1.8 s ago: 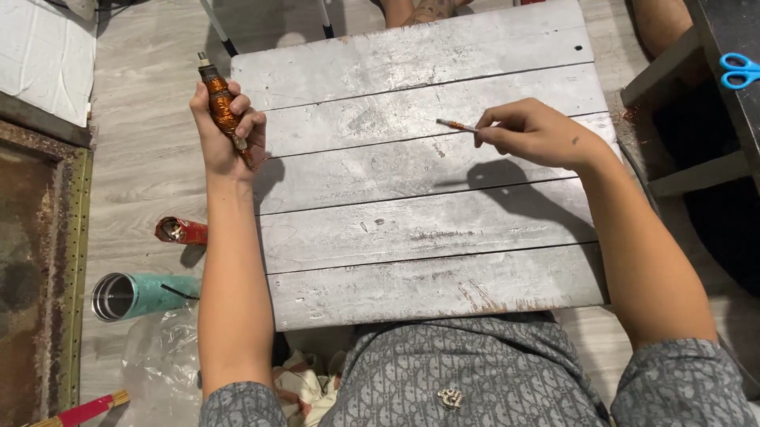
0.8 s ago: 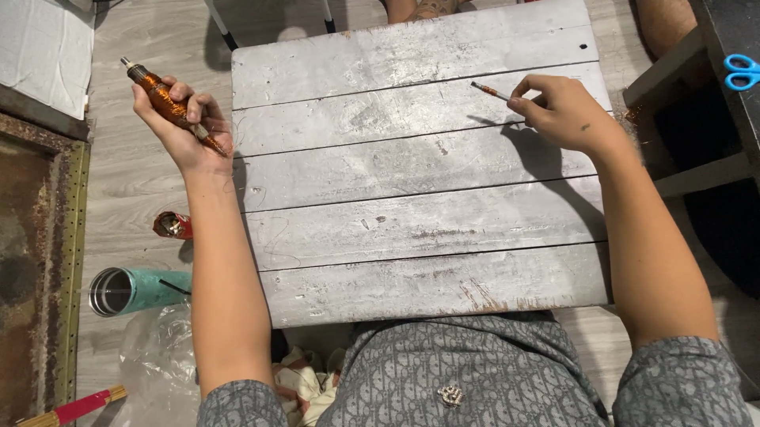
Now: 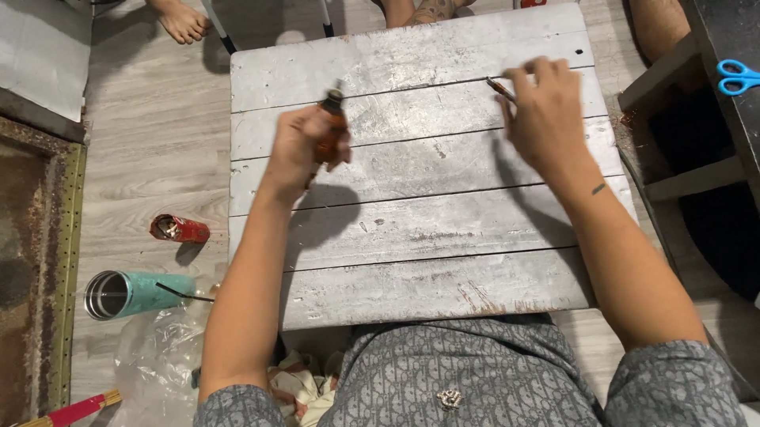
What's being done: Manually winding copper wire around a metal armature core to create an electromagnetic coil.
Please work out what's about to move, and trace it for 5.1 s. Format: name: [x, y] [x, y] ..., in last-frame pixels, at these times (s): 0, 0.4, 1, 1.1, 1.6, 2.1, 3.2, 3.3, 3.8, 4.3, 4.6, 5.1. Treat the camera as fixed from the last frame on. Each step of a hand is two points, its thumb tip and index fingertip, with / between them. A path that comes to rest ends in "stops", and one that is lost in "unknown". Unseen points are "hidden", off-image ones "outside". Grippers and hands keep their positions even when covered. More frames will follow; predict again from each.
copper wire spool: [328, 133] [390, 165] [408, 217] [401, 205] [386, 193] [395, 190] [385, 186] [389, 198] [395, 184] [393, 168] [365, 143] [294, 116]
thin metal rod with copper winding: [518, 102] [533, 110] [533, 110] [533, 110] [533, 110] [533, 110] [533, 110] [533, 110] [493, 169] [475, 174] [442, 175] [472, 145]
left hand: [331, 116]/[341, 132] [400, 163]/[390, 185] [425, 227]/[406, 231] [417, 214]/[402, 221] [398, 205]/[397, 209] [415, 199]/[395, 210] [398, 198]/[389, 201] [402, 211]/[395, 214] [409, 195]/[389, 199] [412, 175]/[403, 176] [389, 147]/[384, 159] [297, 90]/[311, 111]
right hand: [499, 88]/[508, 73] [415, 180]/[404, 189] [434, 170]/[438, 174] [432, 180]/[433, 185] [428, 208]/[433, 209] [432, 193]/[433, 193] [423, 209]/[429, 217] [425, 207]/[435, 212] [430, 188]/[434, 192] [425, 182]/[425, 192] [423, 185]/[412, 175] [461, 151]/[459, 142]

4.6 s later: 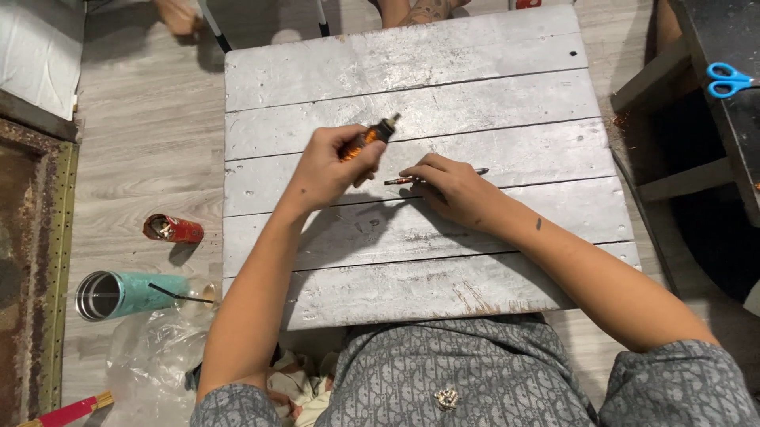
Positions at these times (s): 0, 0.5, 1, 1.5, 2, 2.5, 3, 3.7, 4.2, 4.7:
copper wire spool: [360, 144] [289, 116] [219, 102] [251, 110] [370, 157] [402, 218] [391, 179] [387, 170] [380, 163] [382, 162]
thin metal rod with copper winding: [436, 177] [467, 147] [506, 113] [507, 111] [532, 128] stops
left hand: [384, 148]/[379, 160] [292, 90]/[305, 111] [203, 70]/[230, 87] [245, 85]/[267, 101] [396, 163]/[390, 167] [416, 233]/[411, 227] [407, 198]/[388, 187] [404, 189]/[386, 173] [398, 184]/[381, 170] [402, 178]/[383, 167]
right hand: [417, 186]/[407, 177] [455, 153]/[452, 144] [504, 114]/[502, 109] [509, 109]/[513, 112] [415, 181]/[409, 160] [430, 185]/[428, 183] [428, 193]/[432, 199] [430, 196]/[417, 192] [430, 189]/[425, 194] [422, 197]/[413, 199]

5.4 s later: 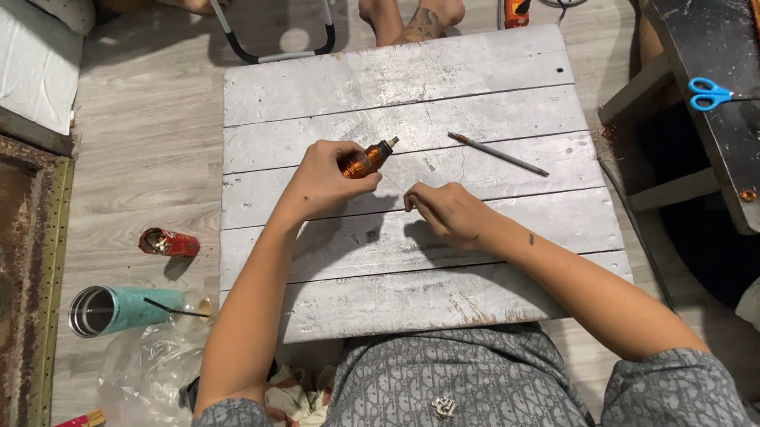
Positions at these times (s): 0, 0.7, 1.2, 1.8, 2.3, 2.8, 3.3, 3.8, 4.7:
copper wire spool: [363, 163] [390, 206] [381, 174] [393, 217] [387, 183] [382, 173] [316, 134] [260, 124] [355, 160]
thin metal rod with copper winding: [499, 154] [499, 154] [499, 154] [499, 154] [484, 185] [474, 184] [440, 164] [475, 135] [501, 161]
left hand: [380, 179]/[368, 169] [404, 224]/[390, 219] [399, 190]/[385, 183] [401, 235]/[395, 227] [404, 196]/[386, 192] [401, 176]/[387, 183] [341, 125]/[339, 149] [254, 93]/[274, 111] [386, 158]/[375, 158]
right hand: [415, 197]/[411, 204] [416, 188]/[417, 196] [410, 195]/[412, 198] [422, 180]/[424, 189] [414, 190]/[414, 192] [417, 186]/[417, 185] [444, 162]/[435, 160] [473, 137]/[472, 128] [431, 168]/[423, 145]

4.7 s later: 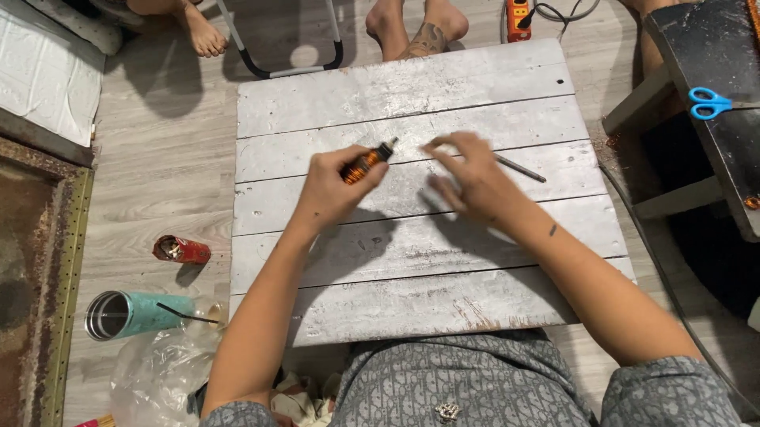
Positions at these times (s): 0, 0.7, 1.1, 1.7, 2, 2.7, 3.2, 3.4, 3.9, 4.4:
copper wire spool: [360, 167] [398, 209] [381, 196] [395, 190] [390, 177] [320, 146] [265, 134] [276, 131] [292, 133] [376, 179]
thin metal rod with copper winding: [503, 161] [503, 161] [503, 161] [489, 187] [479, 186] [448, 151] [492, 134] [494, 125] [491, 141] [503, 157]
left hand: [389, 165]/[379, 165] [412, 219]/[395, 221] [400, 212]/[391, 208] [414, 198]/[399, 205] [413, 177]/[403, 196] [319, 119]/[334, 139] [251, 99]/[274, 117] [263, 102]/[285, 118] [288, 106]/[305, 125] [402, 181]/[393, 178]
right hand: [435, 175]/[426, 152] [425, 195]/[431, 199] [420, 203]/[421, 211] [425, 197]/[427, 197] [423, 195]/[416, 186] [456, 155]/[449, 152] [491, 139]/[484, 136] [496, 128]/[489, 121] [495, 140]/[495, 135] [415, 195]/[411, 180]

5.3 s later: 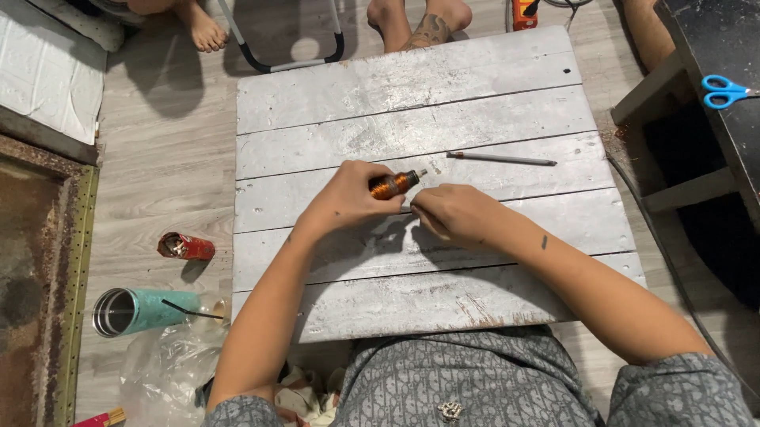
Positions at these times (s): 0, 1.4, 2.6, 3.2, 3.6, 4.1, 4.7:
copper wire spool: [387, 186] [389, 214] [341, 147] [265, 132] [223, 125] [237, 127] [374, 182]
thin metal rod with copper winding: [501, 159] [501, 159] [455, 178] [500, 140] [521, 123] [516, 124] [541, 146]
left hand: [409, 199]/[393, 193] [408, 230]/[408, 226] [360, 135]/[358, 160] [253, 95]/[275, 118] [191, 96]/[227, 105] [205, 97]/[244, 107] [400, 179]/[392, 187]
right hand: [419, 210]/[424, 212] [425, 198]/[417, 194] [436, 170]/[424, 149] [481, 144]/[484, 132] [512, 125]/[515, 119] [514, 117]/[520, 116] [400, 200]/[405, 197]

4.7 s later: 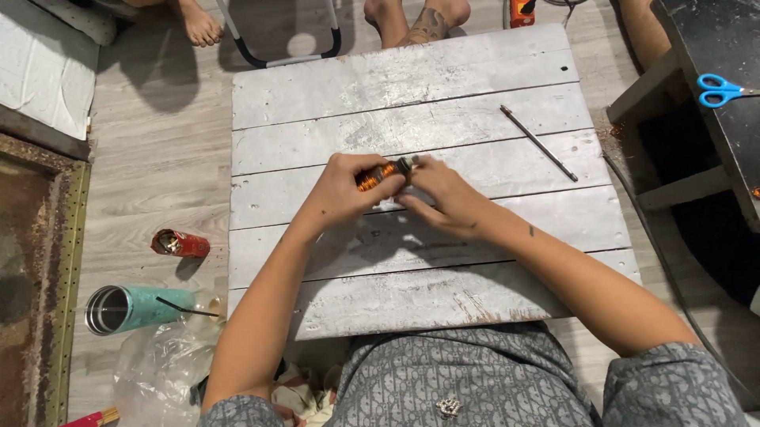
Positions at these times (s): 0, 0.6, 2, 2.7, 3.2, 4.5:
copper wire spool: [374, 178] [399, 216] [394, 194] [390, 190] [384, 172] [366, 166]
thin metal rod with copper winding: [539, 142] [539, 142] [539, 142] [492, 178] [479, 186] [498, 158]
left hand: [400, 175]/[392, 183] [412, 232]/[401, 228] [409, 205]/[394, 211] [410, 198]/[388, 207] [406, 175]/[398, 188] [387, 167]/[379, 193]
right hand: [400, 197]/[405, 193] [427, 189]/[430, 194] [427, 193]/[429, 203] [425, 188]/[427, 194] [422, 192]/[413, 191] [428, 193]/[407, 166]

